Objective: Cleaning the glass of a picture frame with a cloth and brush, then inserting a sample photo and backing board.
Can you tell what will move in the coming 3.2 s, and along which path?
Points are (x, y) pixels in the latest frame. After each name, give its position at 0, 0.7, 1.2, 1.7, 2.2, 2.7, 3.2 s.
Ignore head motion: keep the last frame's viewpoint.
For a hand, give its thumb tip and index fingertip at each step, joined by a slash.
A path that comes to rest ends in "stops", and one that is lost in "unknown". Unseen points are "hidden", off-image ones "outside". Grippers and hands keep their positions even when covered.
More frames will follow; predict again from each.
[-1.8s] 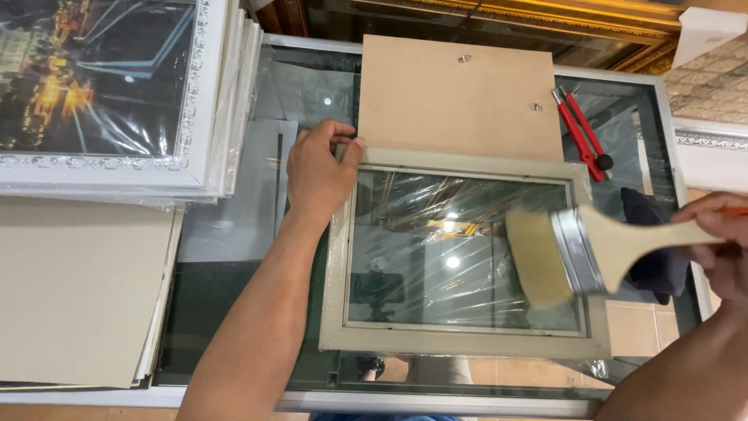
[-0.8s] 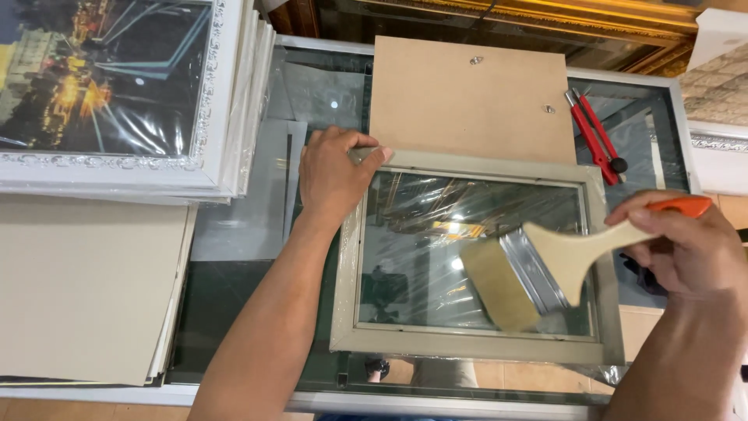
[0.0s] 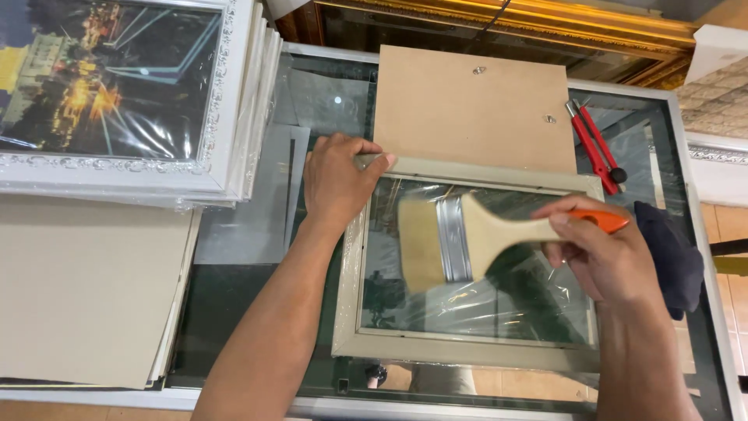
wide paintbrush with orange-tipped wooden handle: (491, 234) (469, 288) (526, 263) (641, 264) (652, 244) (555, 229) (451, 239)
left hand: (388, 162)/(377, 159) (368, 156)/(368, 150) stops
right hand: (558, 228)/(538, 229) (541, 280)/(521, 273) (589, 247)/(571, 242) (692, 223)/(667, 242) (701, 214)/(674, 219) (633, 215)/(615, 210) (520, 231)/(504, 224)

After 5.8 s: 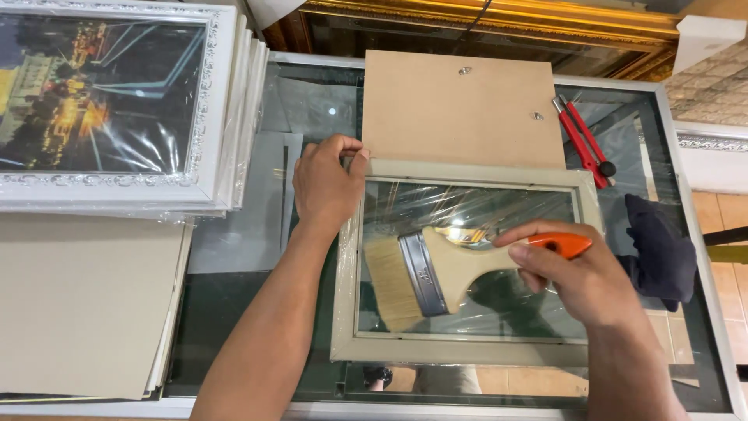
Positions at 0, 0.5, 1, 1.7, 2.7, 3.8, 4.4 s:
wide paintbrush with orange-tipped wooden handle: (462, 267) (529, 255) (548, 243) (576, 226) (460, 220) (502, 375) (527, 285)
right hand: (531, 247)/(511, 244) (599, 230)/(585, 232) unknown

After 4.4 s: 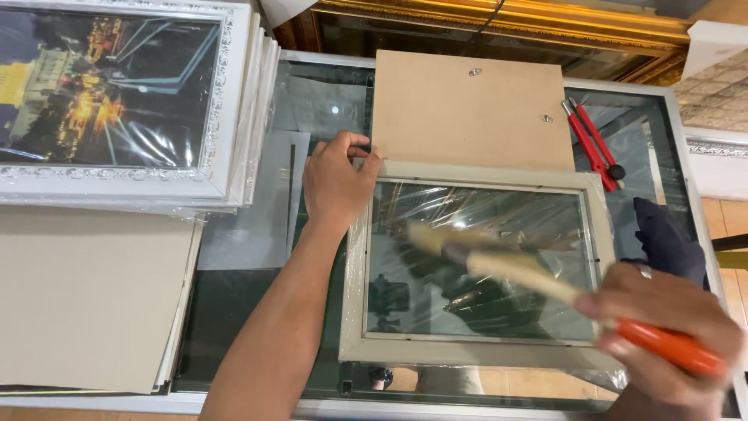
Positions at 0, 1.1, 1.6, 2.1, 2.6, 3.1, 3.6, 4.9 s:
wide paintbrush with orange-tipped wooden handle: (538, 284) (554, 269) (616, 220) (664, 338) (701, 295) (477, 301) (565, 232) (655, 206)
right hand: (588, 342)/(576, 312) (539, 295)/(520, 255) (605, 240)/(602, 209) (700, 338)/(662, 293) (734, 267)/(713, 265) (498, 313)/(484, 296) (607, 264)/(599, 230) (687, 214)/(684, 208)

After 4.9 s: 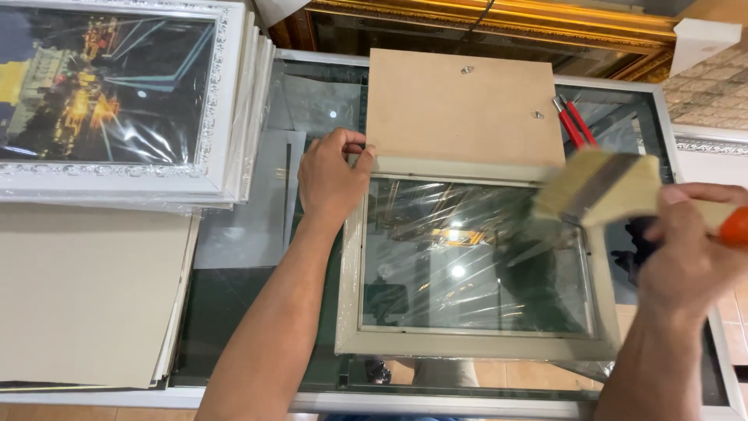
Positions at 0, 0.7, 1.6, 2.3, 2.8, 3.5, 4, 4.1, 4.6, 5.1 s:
wide paintbrush with orange-tipped wooden handle: (643, 193) (650, 194) (599, 188) (527, 245) (548, 279) (423, 258) (420, 162) (427, 139) (439, 140) (486, 152)
left hand: (365, 154)/(361, 146) (362, 153)/(361, 147) (388, 175)/(369, 168) (389, 174)/(370, 165) (366, 150)/(355, 136) (420, 292)/(431, 256) (418, 194)/(414, 171) (425, 166)/(433, 138) (453, 148)/(460, 120) (486, 177)/(494, 160)
right hand: (673, 200)/(671, 195) (681, 206)/(681, 190) (606, 200)/(621, 186) (516, 267)/(531, 254) (572, 279)/(562, 269) (521, 208)/(528, 166) (537, 177)/(521, 170) (540, 177)/(526, 170) (535, 179)/(529, 173) (556, 176)/(537, 173)

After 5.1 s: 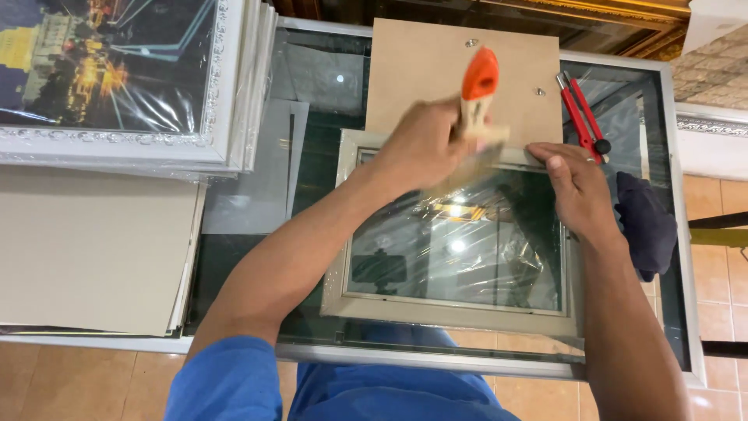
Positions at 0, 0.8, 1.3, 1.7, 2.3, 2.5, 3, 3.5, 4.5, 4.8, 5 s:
wide paintbrush with orange-tipped wooden handle: (475, 129) (514, 255) (551, 255) (556, 153) (297, 166) (437, 195) (383, 206) (283, 290) (432, 188) (469, 248) (497, 153)
left hand: (474, 154)/(482, 137) (517, 257)/(532, 241) (562, 262)/(559, 239) (571, 160)/(564, 137) (314, 157)/(310, 140) (449, 190)/(447, 174) (397, 214)/(401, 204) (304, 299)/(289, 294) (449, 210)/(448, 205) (485, 262)/(473, 246) (513, 182)/(503, 176)
right hand: (551, 157)/(533, 153) (588, 149)/(558, 132) (640, 144)/(585, 113) (631, 131)/(583, 102) (585, 140)/(553, 125) (597, 140)/(557, 125) (588, 141)/(558, 127) (576, 144)/(559, 137) (576, 141)/(554, 129) stops

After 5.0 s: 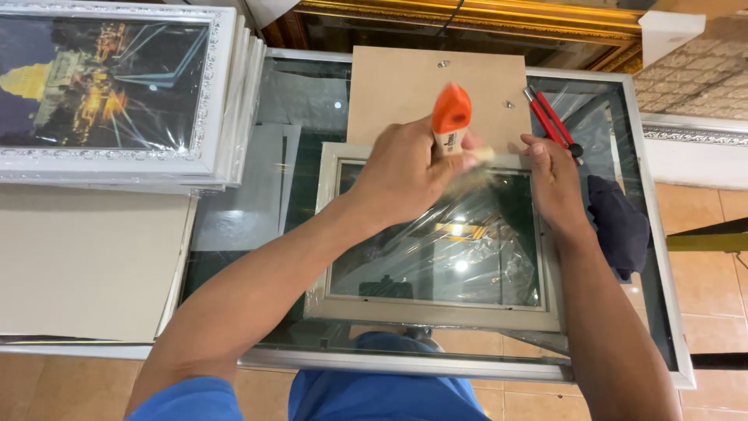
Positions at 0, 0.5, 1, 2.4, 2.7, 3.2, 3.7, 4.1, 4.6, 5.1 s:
wide paintbrush with orange-tipped wooden handle: (456, 146) (492, 231) (538, 159) (435, 271) (588, 269) (376, 251) (407, 226) (569, 222) (400, 187) (372, 194)
left hand: (472, 171)/(464, 167) (512, 228)/(506, 216) (545, 191)/(531, 184) (340, 140)/(329, 149) stops
right hand: (541, 145)/(523, 136) (546, 149)/(521, 142) (552, 143)/(528, 138) (456, 283)/(412, 235) (545, 266)/(555, 222) (360, 263)/(352, 217) (392, 240)/(398, 203) (516, 213)/(540, 178) (372, 193)/(378, 163) (368, 199)/(363, 163)

